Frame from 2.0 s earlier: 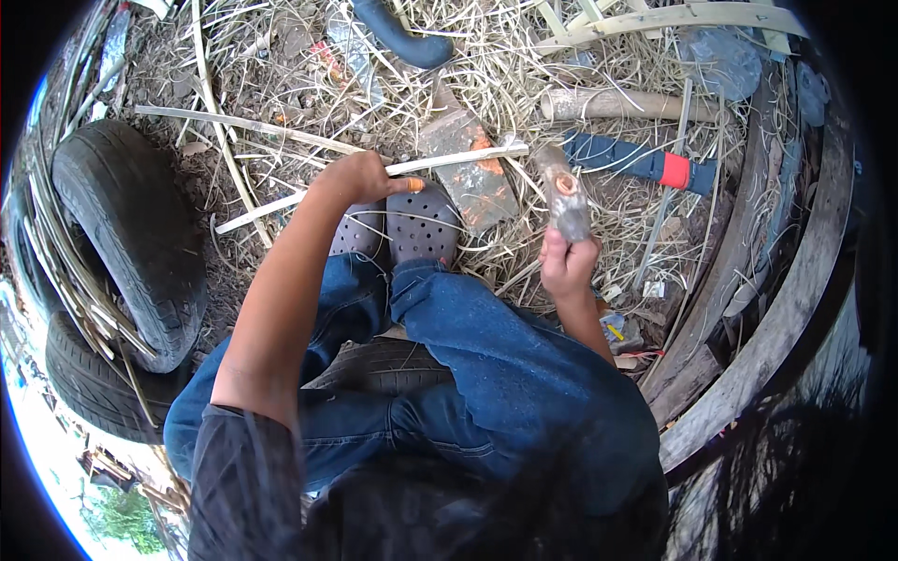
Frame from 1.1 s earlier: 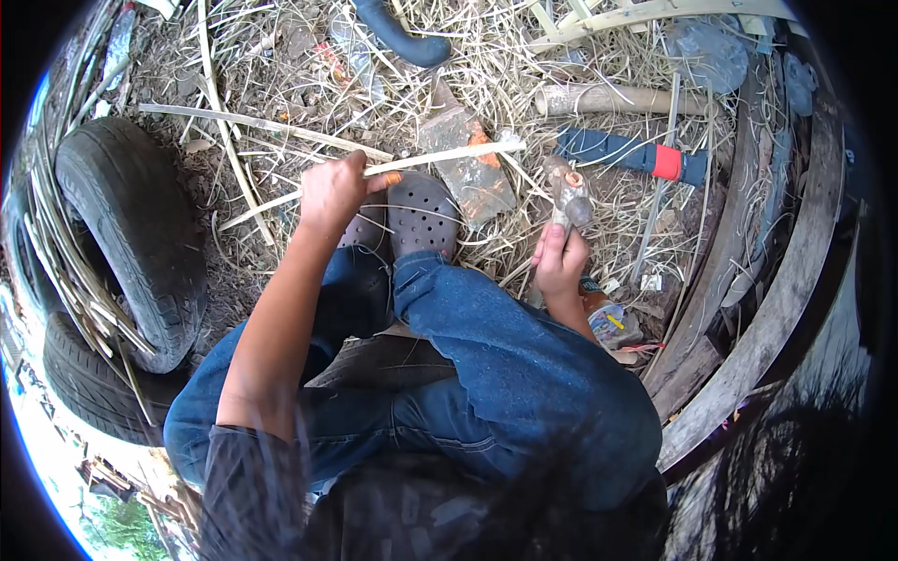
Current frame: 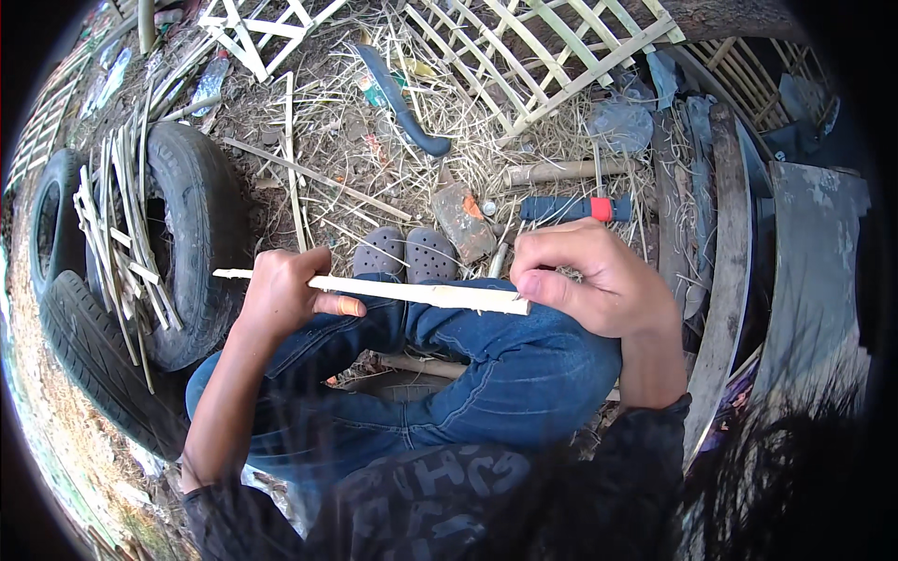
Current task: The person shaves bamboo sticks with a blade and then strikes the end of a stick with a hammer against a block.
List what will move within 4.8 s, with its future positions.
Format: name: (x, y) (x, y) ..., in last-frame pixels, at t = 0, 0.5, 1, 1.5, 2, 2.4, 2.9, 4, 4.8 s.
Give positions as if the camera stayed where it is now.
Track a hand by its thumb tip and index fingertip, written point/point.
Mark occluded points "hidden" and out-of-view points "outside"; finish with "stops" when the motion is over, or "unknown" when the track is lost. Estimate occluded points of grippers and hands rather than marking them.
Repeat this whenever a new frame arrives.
flat bamboo stick: (379, 289) (368, 305) (379, 291) (356, 293) (363, 376) (390, 367) (393, 378) (404, 386) (391, 374)
left hand: (363, 315)/(311, 280) (348, 337)/(309, 285) (356, 321)/(310, 278) (363, 357)/(298, 323) (346, 439)/(344, 460) (405, 415)/(384, 423) (402, 418)/(385, 430) (424, 431)/(391, 429) (413, 414)/(389, 423)
right hand: (519, 285)/(519, 285) (508, 308)/(513, 339) (535, 276)/(559, 304) (532, 220)/(548, 229) (425, 286)/(449, 292) (468, 225)/(466, 271) (458, 246)/(466, 257) (498, 246)/(511, 257) (474, 240)/(486, 238)

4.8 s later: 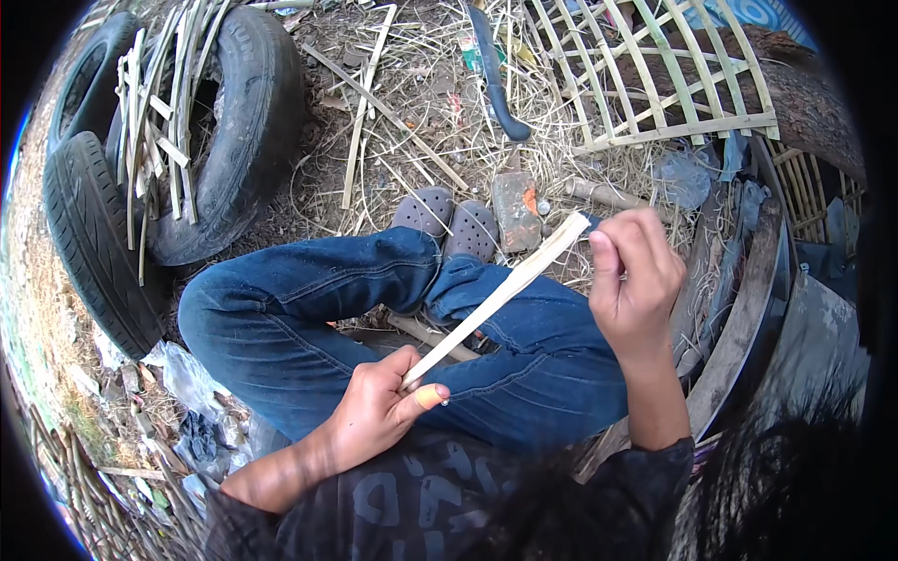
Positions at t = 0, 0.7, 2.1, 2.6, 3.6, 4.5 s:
flat bamboo stick: (449, 344) (448, 342) (456, 343) (471, 338) (477, 332) (505, 332)
left hand: (449, 390)/(414, 391) (448, 401)/(405, 391) (460, 410)/(410, 402) (487, 385)/(459, 365) (457, 361)/(441, 373) (480, 347)/(461, 375)
right hand: (585, 239)/(598, 242) (580, 263)/(594, 260) (578, 260)/(595, 266) (571, 265)/(581, 260) (567, 265)/(591, 268) (587, 258)/(602, 272)

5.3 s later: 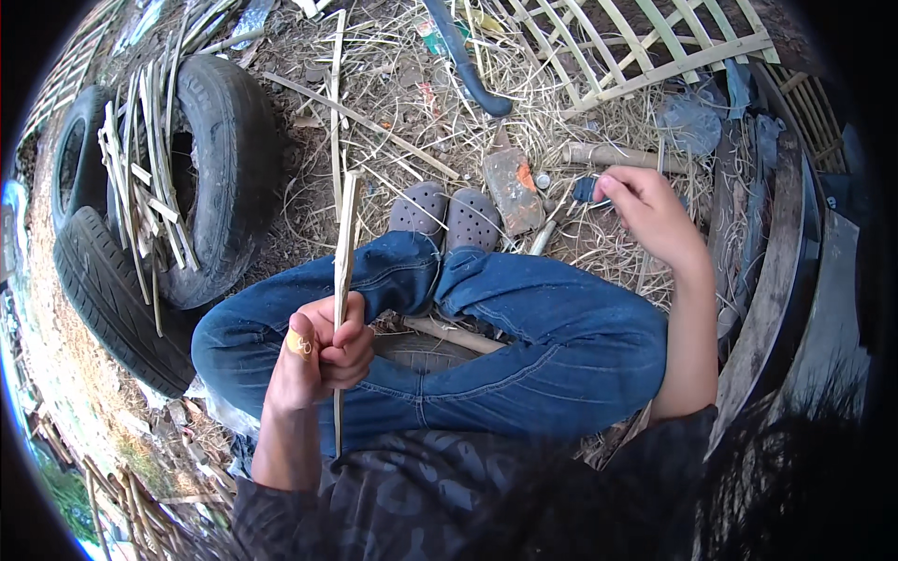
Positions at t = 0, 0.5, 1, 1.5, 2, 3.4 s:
flat bamboo stick: (341, 302) (383, 340) (365, 306) (377, 255) (416, 209) (414, 201)
left hand: (286, 315)/(335, 341) (357, 367)/(358, 376) (408, 357)/(348, 334) (468, 284)/(439, 242) (497, 223)/(478, 190) (485, 220)/(454, 175)
right hand: (613, 177)/(608, 194) (620, 193)/(612, 200) (635, 222)/(631, 225) (625, 207)/(626, 181) (582, 202)/(584, 178) (572, 205)/(572, 203)

